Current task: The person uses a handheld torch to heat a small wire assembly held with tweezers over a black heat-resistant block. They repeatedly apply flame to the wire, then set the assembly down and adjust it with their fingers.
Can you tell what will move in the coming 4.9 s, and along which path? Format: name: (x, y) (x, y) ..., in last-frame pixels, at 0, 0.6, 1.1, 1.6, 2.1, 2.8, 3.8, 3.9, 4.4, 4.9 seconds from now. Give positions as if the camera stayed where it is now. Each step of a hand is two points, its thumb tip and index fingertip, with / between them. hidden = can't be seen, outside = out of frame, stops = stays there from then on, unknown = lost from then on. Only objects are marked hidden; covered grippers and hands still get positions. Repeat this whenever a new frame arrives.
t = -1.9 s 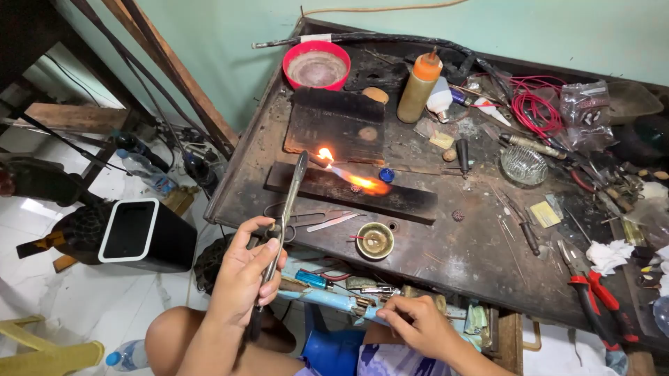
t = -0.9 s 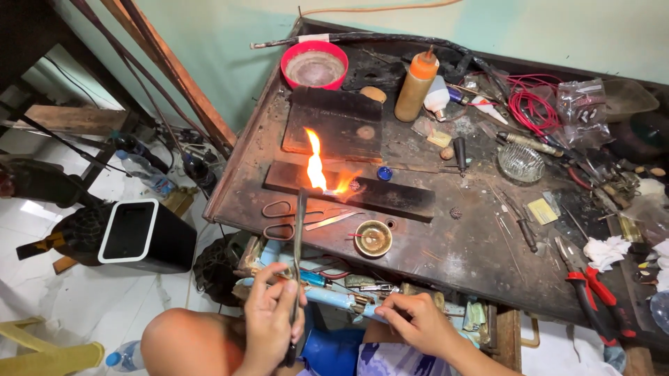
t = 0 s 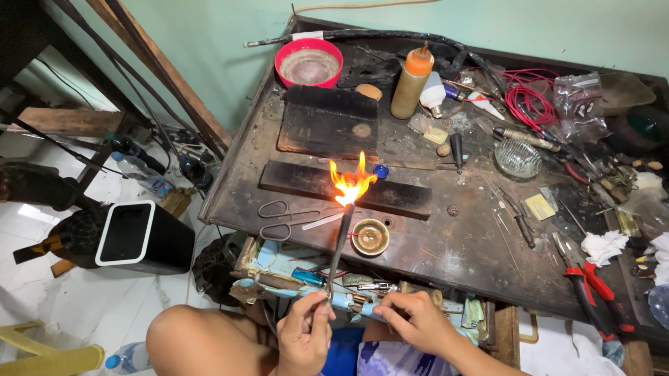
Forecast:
handheld metal gas torch: (334, 266) (367, 269) (295, 227) (302, 264) (330, 263) (309, 259) (280, 237) (286, 244) (327, 260) (296, 252)
left hand: (325, 309)/(325, 296) (352, 304)/(361, 287) (291, 255)/(286, 238) (296, 301)/(291, 284) (320, 307)/(321, 292) (305, 295)/(301, 280) (275, 269)/(271, 254) (281, 280)/(277, 264) (317, 301)/(318, 285) (292, 284)/(288, 270)

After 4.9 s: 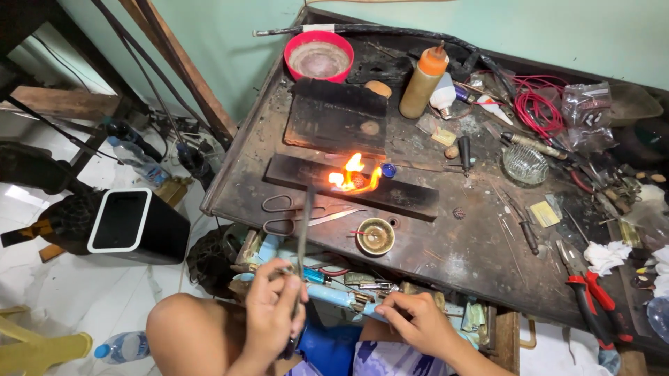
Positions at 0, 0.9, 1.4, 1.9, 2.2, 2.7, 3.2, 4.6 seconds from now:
handheld metal gas torch: (301, 249) (375, 271) (281, 228) (281, 233) (283, 234) (266, 229) (276, 230) (282, 227)
left hand: (297, 281)/(292, 266) (352, 310)/(370, 293) (276, 265)/(270, 250) (273, 266)/(272, 248) (275, 264)/(273, 247) (259, 265)/(255, 247) (268, 261)/(266, 243) (274, 258)/(271, 242)

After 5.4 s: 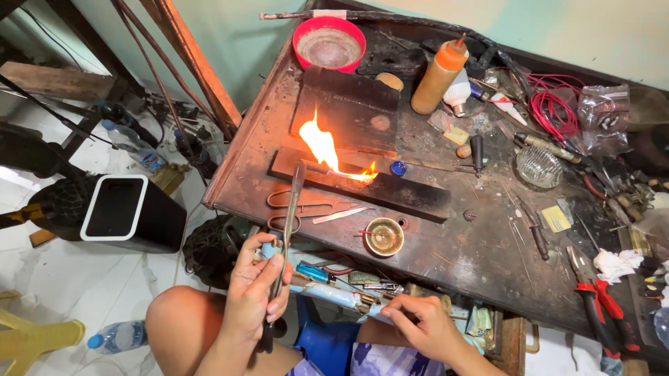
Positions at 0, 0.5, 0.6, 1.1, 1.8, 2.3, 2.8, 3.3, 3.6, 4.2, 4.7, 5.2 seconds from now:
handheld metal gas torch: (290, 222) (291, 224) (290, 223) (287, 220) (294, 221) (294, 221) (294, 220) (265, 220) (293, 222) (297, 220) stops
left hand: (279, 258)/(277, 242) (282, 257)/(279, 239) (280, 258)/(279, 239) (277, 257)/(276, 239) (284, 256)/(281, 237) (283, 255)/(282, 237) (284, 254)/(282, 237) (257, 257)/(252, 242) (282, 256)/(280, 239) (287, 253)/(285, 235) stops

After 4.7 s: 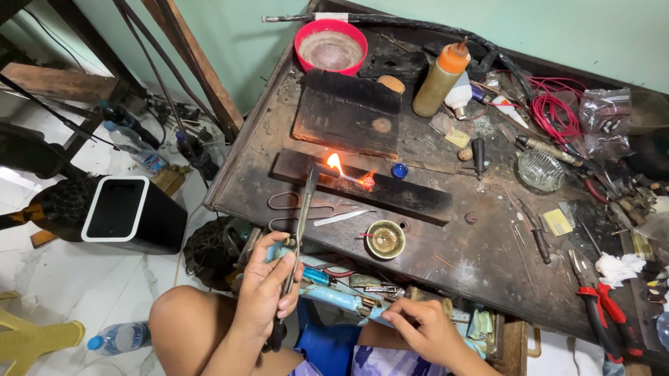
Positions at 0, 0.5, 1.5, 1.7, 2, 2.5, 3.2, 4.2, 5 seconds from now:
handheld metal gas torch: (300, 225) (302, 224) (401, 271) (387, 264) (424, 286) (420, 285) (403, 276) (414, 269) (408, 268)
left hand: (291, 256)/(290, 237) (293, 257)/(291, 240) (379, 315)/(399, 293) (370, 313)/(387, 288) (405, 331)/(423, 310) (398, 332)/(416, 312) (386, 323)/(404, 299) (399, 317)/(415, 292) (395, 316)/(412, 293)
right hand: (387, 314)/(388, 323) (388, 313)/(389, 324) (391, 318)/(392, 326) (389, 319)/(392, 328) (402, 325)/(407, 331) (400, 322)/(410, 331) (392, 317)/(402, 327) stops

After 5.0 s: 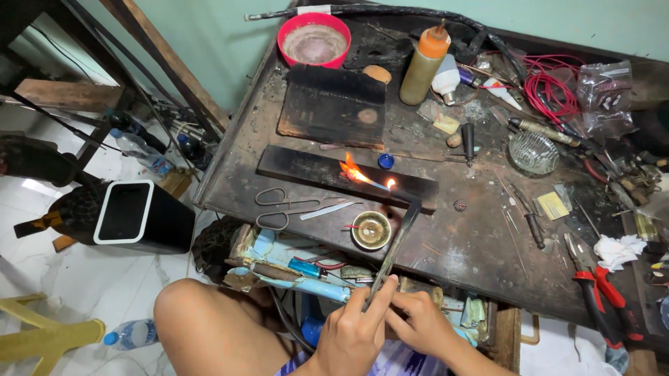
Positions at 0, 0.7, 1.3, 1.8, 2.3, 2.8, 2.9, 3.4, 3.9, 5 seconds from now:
left hand: (378, 305)/(393, 281) (370, 299)/(387, 269) (371, 298)/(386, 269) (370, 299)/(386, 269) (373, 300)/(386, 274) (372, 304)/(386, 278) (378, 304)/(393, 278) (370, 301)/(384, 270) (370, 299)/(386, 269) (371, 301)/(389, 275)
right hand: (382, 306)/(396, 317) (381, 307)/(382, 314) (382, 307)/(380, 312) (381, 308)/(384, 316) (381, 307)/(394, 318) (381, 307)/(386, 314) (382, 306)/(392, 315) (380, 307)/(383, 314) (380, 306)/(385, 316) (381, 307)/(394, 318)

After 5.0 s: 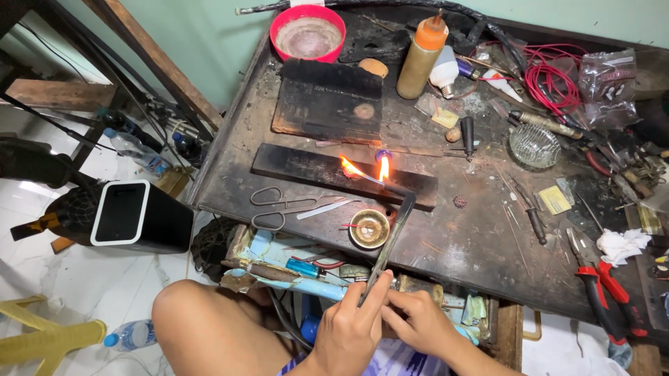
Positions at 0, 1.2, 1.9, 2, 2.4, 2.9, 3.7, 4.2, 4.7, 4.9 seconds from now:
left hand: (370, 301)/(387, 274) (370, 298)/(386, 271) (368, 299)/(383, 271) (366, 298)/(382, 269) (366, 298)/(380, 267) (365, 308)/(382, 287) (370, 303)/(387, 277) (367, 299)/(386, 272) stops
right hand: (381, 306)/(394, 317) (381, 306)/(394, 318) (379, 307)/(381, 315) (379, 307)/(383, 316) (378, 307)/(384, 316) (380, 306)/(390, 315) (380, 306)/(394, 316) (380, 307)/(389, 317) stops

